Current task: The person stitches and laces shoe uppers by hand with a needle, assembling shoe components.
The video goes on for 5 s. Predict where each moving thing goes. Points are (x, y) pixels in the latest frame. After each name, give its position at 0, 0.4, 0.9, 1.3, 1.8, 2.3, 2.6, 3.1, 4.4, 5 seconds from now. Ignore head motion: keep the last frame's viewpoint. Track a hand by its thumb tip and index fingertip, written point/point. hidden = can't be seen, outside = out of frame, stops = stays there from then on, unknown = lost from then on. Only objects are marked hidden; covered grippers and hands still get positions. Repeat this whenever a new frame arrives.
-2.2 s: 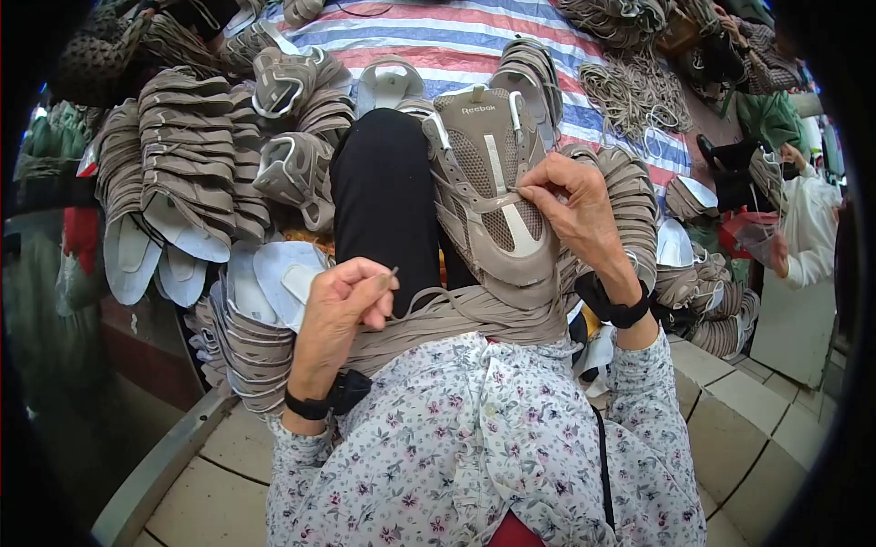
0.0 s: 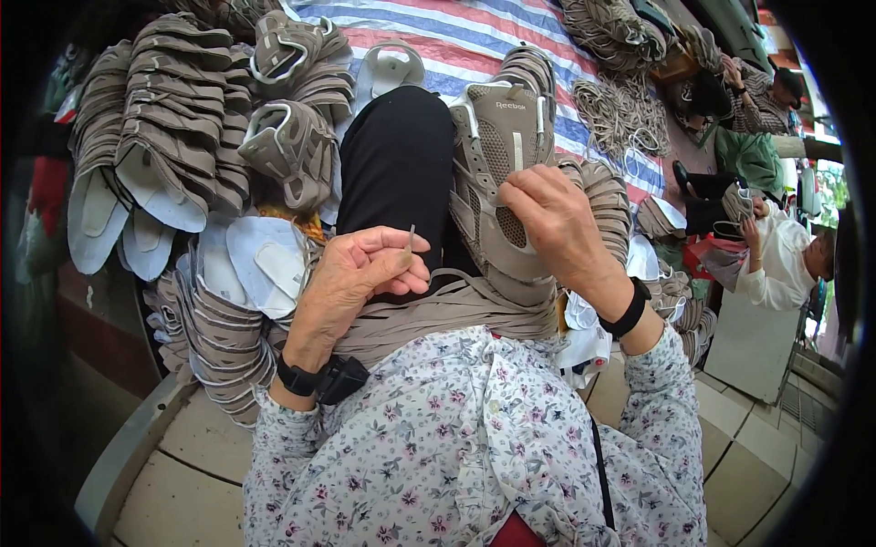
flat taupe shoelace: (445, 271) (445, 267) (506, 184) (444, 175) (308, 247) (299, 270) (285, 279) (279, 284) (285, 287) (474, 180)
left hand: (407, 246)/(420, 246) (419, 219)/(433, 223) (499, 182)/(508, 173) (398, 161)/(410, 153) (74, 393)/(74, 388) (65, 433)/(70, 434) (61, 443)/(66, 439) (67, 445)/(70, 440) (84, 448)/(92, 445) (329, 181)/(334, 153)
right hand: (522, 208)/(511, 193) (514, 207)/(505, 195) (517, 162)/(516, 159) (535, 141)/(529, 139) (531, 159)/(524, 154) (517, 185)/(511, 179) (496, 187)/(498, 190) (474, 197)/(481, 201) (490, 212)/(488, 205) (657, 225)/(652, 223)

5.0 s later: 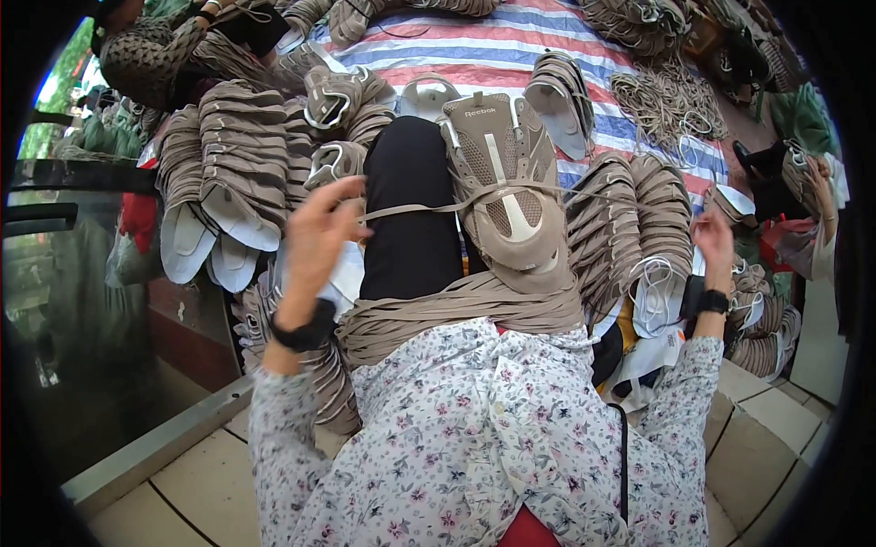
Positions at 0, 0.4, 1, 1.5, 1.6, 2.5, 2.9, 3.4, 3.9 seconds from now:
taupe Reebok mesh shoe upper: (504, 187) (499, 184) (494, 170) (494, 170) (494, 170) (494, 170) (503, 176) (502, 180) (497, 179)
flat taupe shoelace: (500, 189) (488, 193) (390, 215) (416, 217) (428, 223) (461, 202) (476, 210) stops
left hand: (357, 205)/(360, 182) (456, 205)/(456, 215) (350, 230)/(362, 244) (340, 273)/(340, 278) (336, 285)/(335, 288) (446, 242)/(448, 175) (475, 243)/(480, 236) (467, 209)/(469, 218) (468, 207)/(458, 224)
right hand: (714, 209)/(708, 208) (632, 240)/(629, 238) (397, 184)/(370, 177) (473, 165)/(480, 172) (525, 158)/(530, 159) (488, 220)/(485, 214) (508, 191)/(509, 185) (509, 203)/(507, 195) (501, 204)/(500, 195)

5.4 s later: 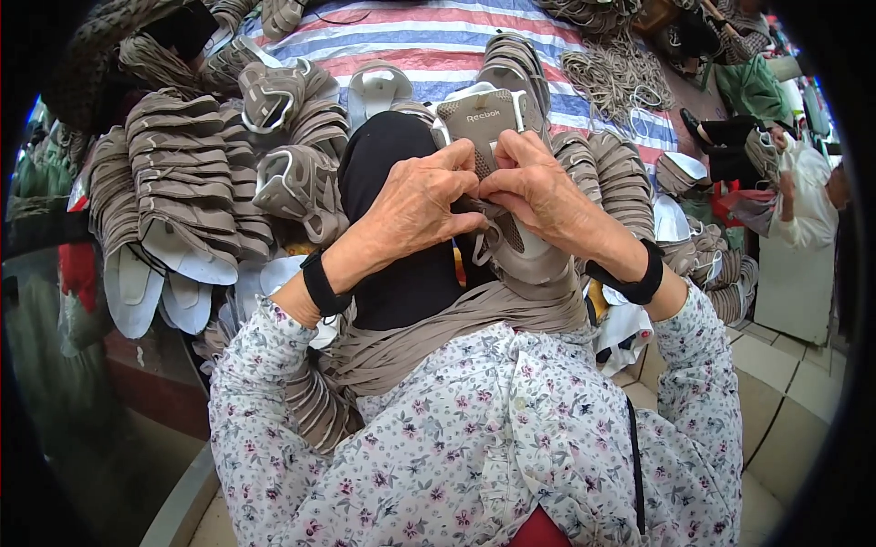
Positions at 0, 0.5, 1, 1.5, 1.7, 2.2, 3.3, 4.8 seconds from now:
taupe Reebok mesh shoe upper: (504, 185) (503, 184) (502, 183) (504, 183) (507, 185) (509, 185) (501, 186) (487, 180)
flat taupe shoelace: (485, 230) (484, 230) (483, 226) (483, 220) (496, 194) (496, 202) (495, 198) (505, 188)
left hand: (477, 220)/(467, 195) (476, 214)/(471, 195) (471, 214)/(468, 197) (470, 209)/(471, 194) (464, 210)/(467, 197) (454, 235)/(464, 221) (463, 261)/(463, 253) (475, 198)/(493, 174)
right hand: (492, 200)/(485, 192) (497, 193)/(500, 192) (499, 195)/(493, 192) (508, 201)/(489, 187) (556, 101)/(531, 91) (528, 173)/(516, 152) (550, 101)/(556, 101) (544, 193)/(540, 199)

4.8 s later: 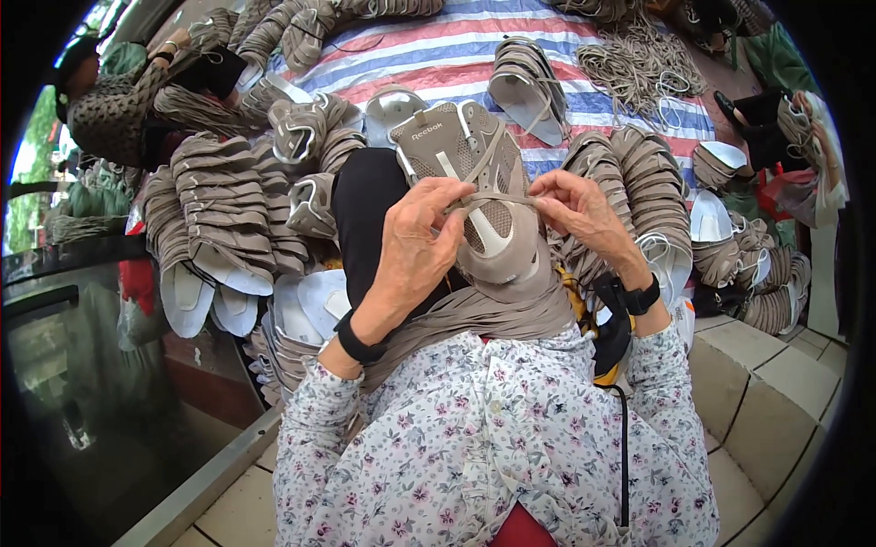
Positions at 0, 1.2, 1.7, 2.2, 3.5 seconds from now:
flat taupe shoelace: (493, 197) (524, 209) (497, 200) (479, 190) (492, 185)
left hand: (458, 211)/(473, 186) (457, 184)/(447, 164) (462, 191)/(456, 169) (462, 195)/(460, 172) (487, 197)/(491, 181)
right hand: (538, 197)/(537, 204) (750, 331)/(751, 319) (655, 213)/(647, 200) (494, 190)/(495, 195) (500, 195)/(498, 187)

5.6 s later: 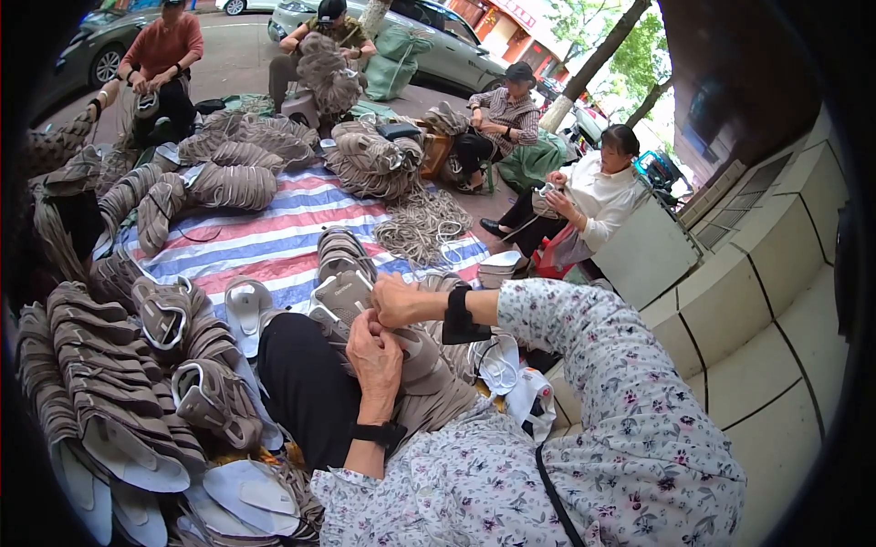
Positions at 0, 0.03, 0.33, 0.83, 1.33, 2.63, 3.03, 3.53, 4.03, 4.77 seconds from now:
taupe Reebok mesh shoe upper: (381, 325) (381, 328) (381, 321) (378, 327) (376, 328) (370, 330) (379, 327) (369, 341) stops
flat taupe shoelace: (381, 325) (381, 328) (375, 307) (387, 323) (363, 332) (352, 345) (348, 332) (353, 301) (354, 284) (360, 274)
left hand: (382, 330)/(378, 313) (380, 331)/(376, 315) (387, 323)/(379, 312) (373, 318)/(384, 319) (271, 363)/(277, 353) (311, 370)/(308, 344) (337, 335)/(336, 330) (429, 358)/(425, 354) (430, 365)/(424, 362) (426, 357)/(425, 352)
right hand: (378, 326)/(381, 312) (377, 327)/(379, 310) (342, 286)/(350, 280) (400, 320)/(399, 315) (398, 318)/(397, 320) (366, 302)/(370, 300) (363, 334)/(344, 326) (342, 276)/(341, 290) (342, 236)/(335, 256) (348, 188)/(341, 204)

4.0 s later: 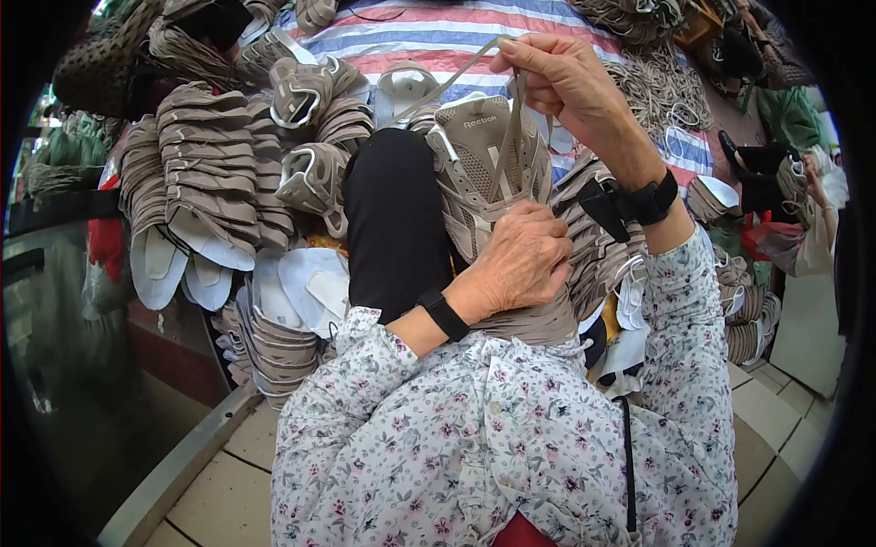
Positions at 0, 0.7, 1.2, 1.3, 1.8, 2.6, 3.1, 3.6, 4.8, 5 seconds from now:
taupe Reebok mesh shoe upper: (495, 191) (496, 193) (491, 194) (488, 192) (488, 192) (488, 192) (488, 192) (473, 189) (480, 187) (479, 186)
flat taupe shoelace: (509, 116) (522, 106) (564, 118) (549, 104) (445, 190) (480, 198) (475, 153) (466, 179) (479, 183) (480, 182)
left hand: (562, 265)/(560, 256) (561, 257)/(564, 249) (515, 173)/(526, 165) (492, 153)/(503, 150) (182, 240)/(184, 223) (111, 378)/(108, 366) (184, 196)/(193, 181) (439, 189)/(440, 196) (439, 187)/(426, 206) (431, 179)/(417, 196)
right hand: (508, 45)/(494, 69) outside/(518, 2) outside (687, 1)/(667, 4) (689, 128)/(678, 129) (791, 216)/(788, 206) (800, 247)/(799, 246) (779, 251)/(776, 238) (512, 166)/(507, 163) (511, 161)/(507, 158)

